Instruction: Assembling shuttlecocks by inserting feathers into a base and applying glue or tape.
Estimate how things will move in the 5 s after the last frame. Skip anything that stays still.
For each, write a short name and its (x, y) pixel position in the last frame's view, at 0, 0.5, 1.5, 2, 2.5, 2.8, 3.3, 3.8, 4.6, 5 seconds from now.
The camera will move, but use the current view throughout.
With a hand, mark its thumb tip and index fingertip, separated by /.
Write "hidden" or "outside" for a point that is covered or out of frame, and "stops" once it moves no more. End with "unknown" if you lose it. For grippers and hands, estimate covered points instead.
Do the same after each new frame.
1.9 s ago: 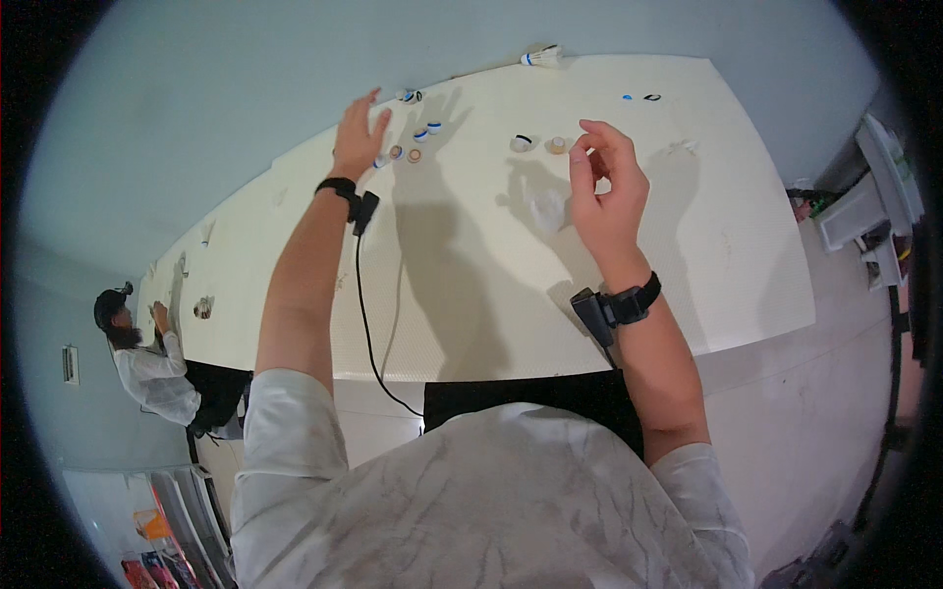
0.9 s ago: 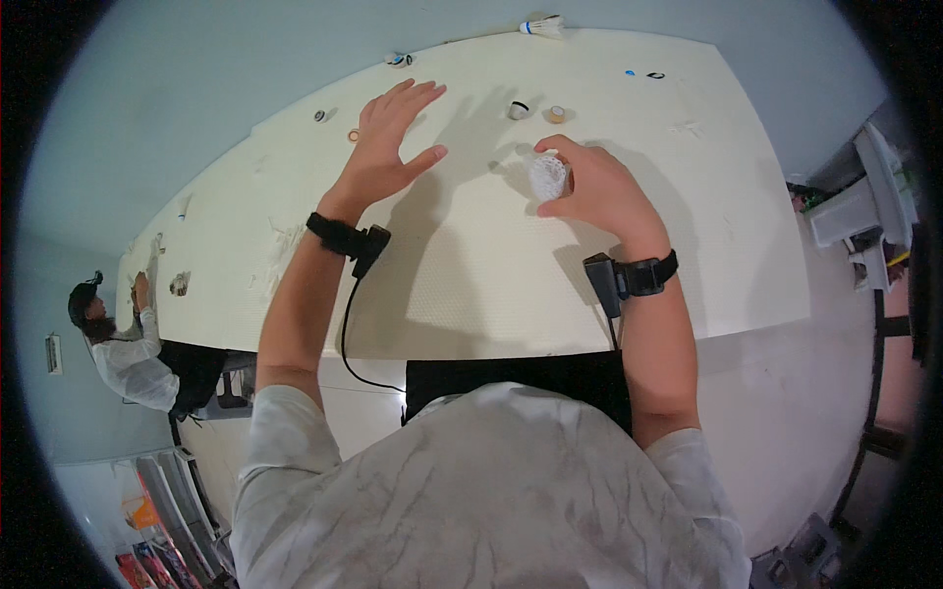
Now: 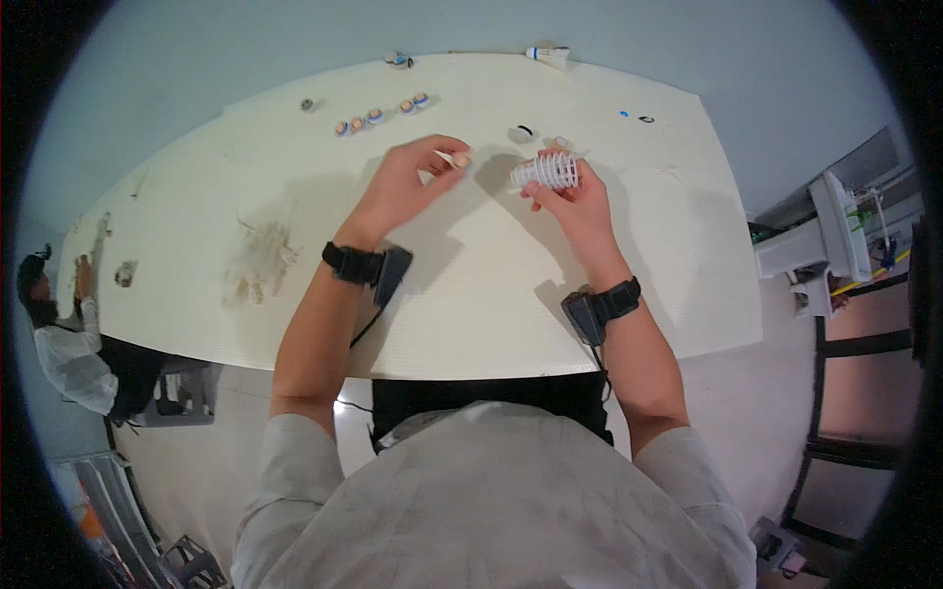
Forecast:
stack of white plastic shuttlecock skirts: (547, 172) (540, 181) (545, 171) (549, 164) (548, 167) (547, 169) (532, 186) (527, 196) (555, 167) (531, 180)
white cork base with blue band: (461, 159) (495, 193) (476, 177) (373, 185) stops
white cork base with blue band: (374, 115) (374, 115) (374, 115) (374, 115) (383, 130) (442, 150) (484, 193) (483, 201) (390, 195) (390, 195)
white cork base with blue band: (358, 124) (358, 124) (358, 124) (358, 124) (358, 124) (358, 124) (358, 124) (358, 124) (363, 114) (400, 128)
left hand: (456, 168)/(455, 145) (509, 201)/(508, 161) (503, 185)/(497, 154) (370, 120)/(373, 88) (384, 123)/(385, 109) (455, 158)/(463, 145) (500, 203)/(510, 192) (499, 211)/(508, 212) (364, 120)/(359, 95) (416, 132)/(414, 104)
right hand: (529, 180)/(537, 154) (527, 193)/(534, 157) (532, 178)/(538, 152) (536, 164)/(542, 146) (533, 171)/(540, 151) (533, 179)/(539, 151) (516, 209)/(520, 166) (511, 217)/(510, 180) (538, 170)/(546, 143) (519, 188)/(524, 167)

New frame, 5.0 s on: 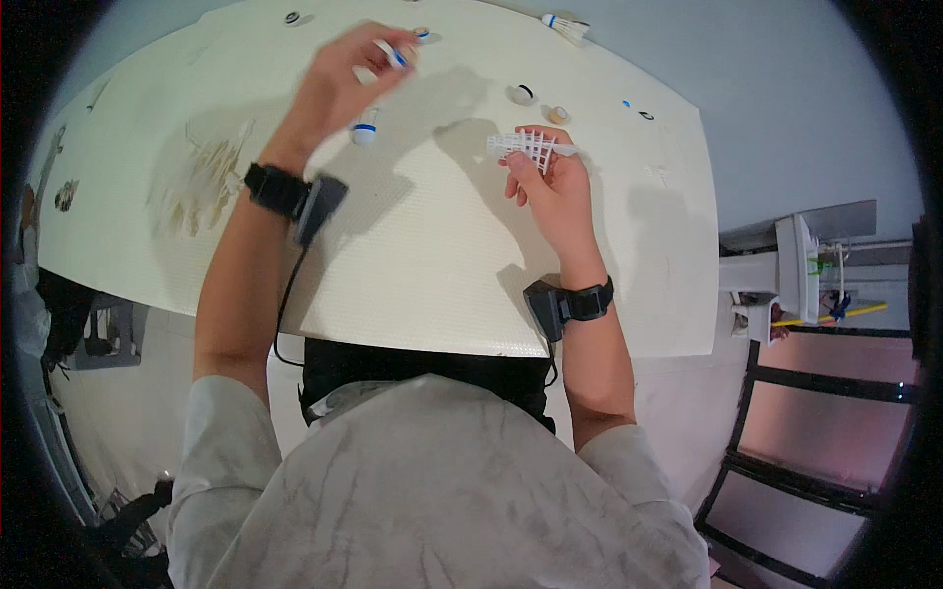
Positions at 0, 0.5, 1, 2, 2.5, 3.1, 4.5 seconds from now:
stack of white plastic shuttlecock skirts: (529, 149) (522, 154) (532, 148) (552, 154) (535, 159) (552, 163) (571, 155)
white cork base with blue band: (395, 57) (478, 146) (461, 138) (400, 109) stops
white cork base with blue band: (341, 44) (341, 44) (341, 44) (446, 88) (491, 150) (501, 154) (426, 182)
left hand: (407, 67)/(414, 37) (476, 157)/(480, 134) (461, 152)/(468, 128) (436, 97)/(446, 70) (480, 163)/(503, 132) (495, 165)/(516, 136) (397, 37)/(398, 2)
right hand: (507, 154)/(517, 133) (497, 163)/(516, 133) (495, 156)/(513, 135) (553, 148)/(541, 138) (519, 158)/(527, 138) (528, 158)/(539, 138) (563, 139)/(556, 143)

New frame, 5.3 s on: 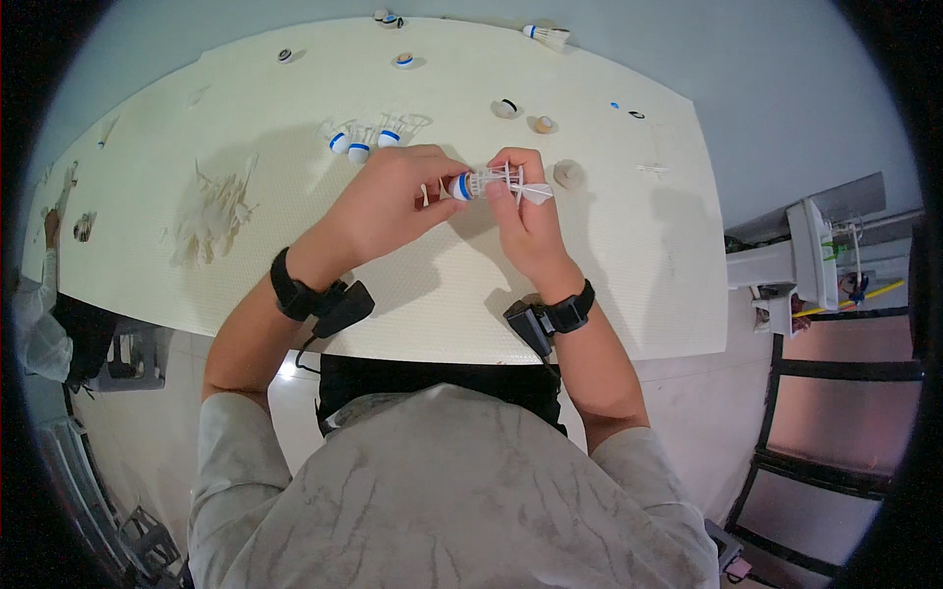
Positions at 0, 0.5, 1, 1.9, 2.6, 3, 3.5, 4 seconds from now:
stack of white plastic shuttlecock skirts: (508, 183) (501, 183) (521, 167) (488, 173) (481, 195) (475, 201) (475, 200) (483, 193)
white cork base with blue band: (460, 187) (454, 186) (419, 162) hidden (362, 227) stops
white cork base with blue band: (404, 60) (404, 60) (404, 60) (454, 158) (448, 185) stops
left hand: (457, 203)/(462, 178) (454, 198)/(456, 181) (419, 171)/(424, 128) (449, 167)/(457, 144) (442, 185)/(453, 173) (440, 189)/(449, 183) (443, 181)/(444, 180) (439, 197)/(442, 176)
right hand: (489, 176)/(494, 160) (478, 178)/(482, 163) (498, 156)/(507, 157) (471, 175)/(481, 149) (464, 195)/(466, 175) (461, 206)/(462, 183) stops

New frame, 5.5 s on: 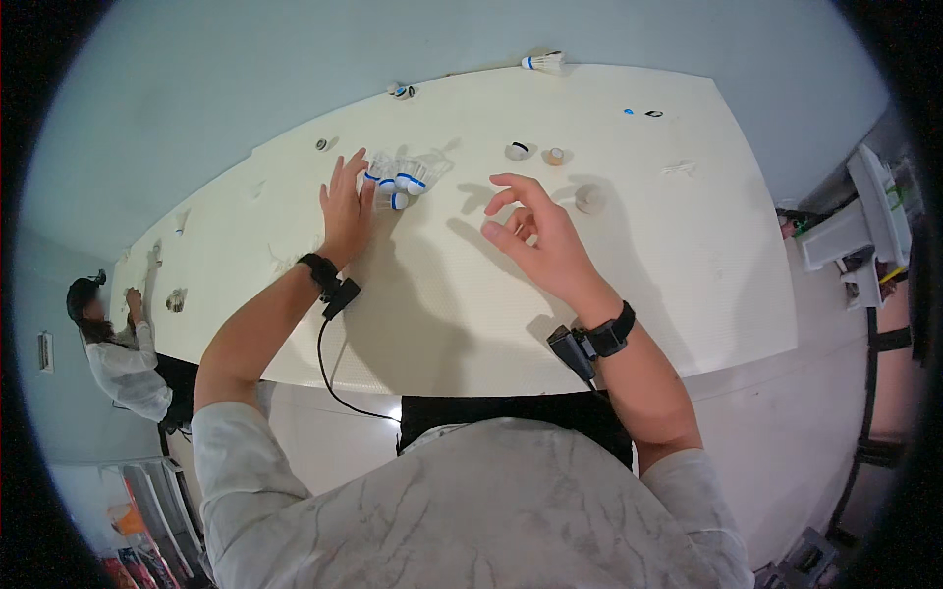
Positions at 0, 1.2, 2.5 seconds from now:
white cork base with blue band: (371, 177) (487, 100) (487, 100)
white cork base with blue band: (386, 186) (509, 100) (509, 100)
white cork base with blue band: (408, 183) (537, 121) (537, 121)
white cork base with blue band: hidden (438, 57) (444, 230)
left hand: (368, 175)/(367, 163) (439, 54)/(431, 47) (334, 139)/(322, 116)
right hand: (485, 226)/(493, 180) (487, 229)/(495, 186) (516, 197)/(517, 178)

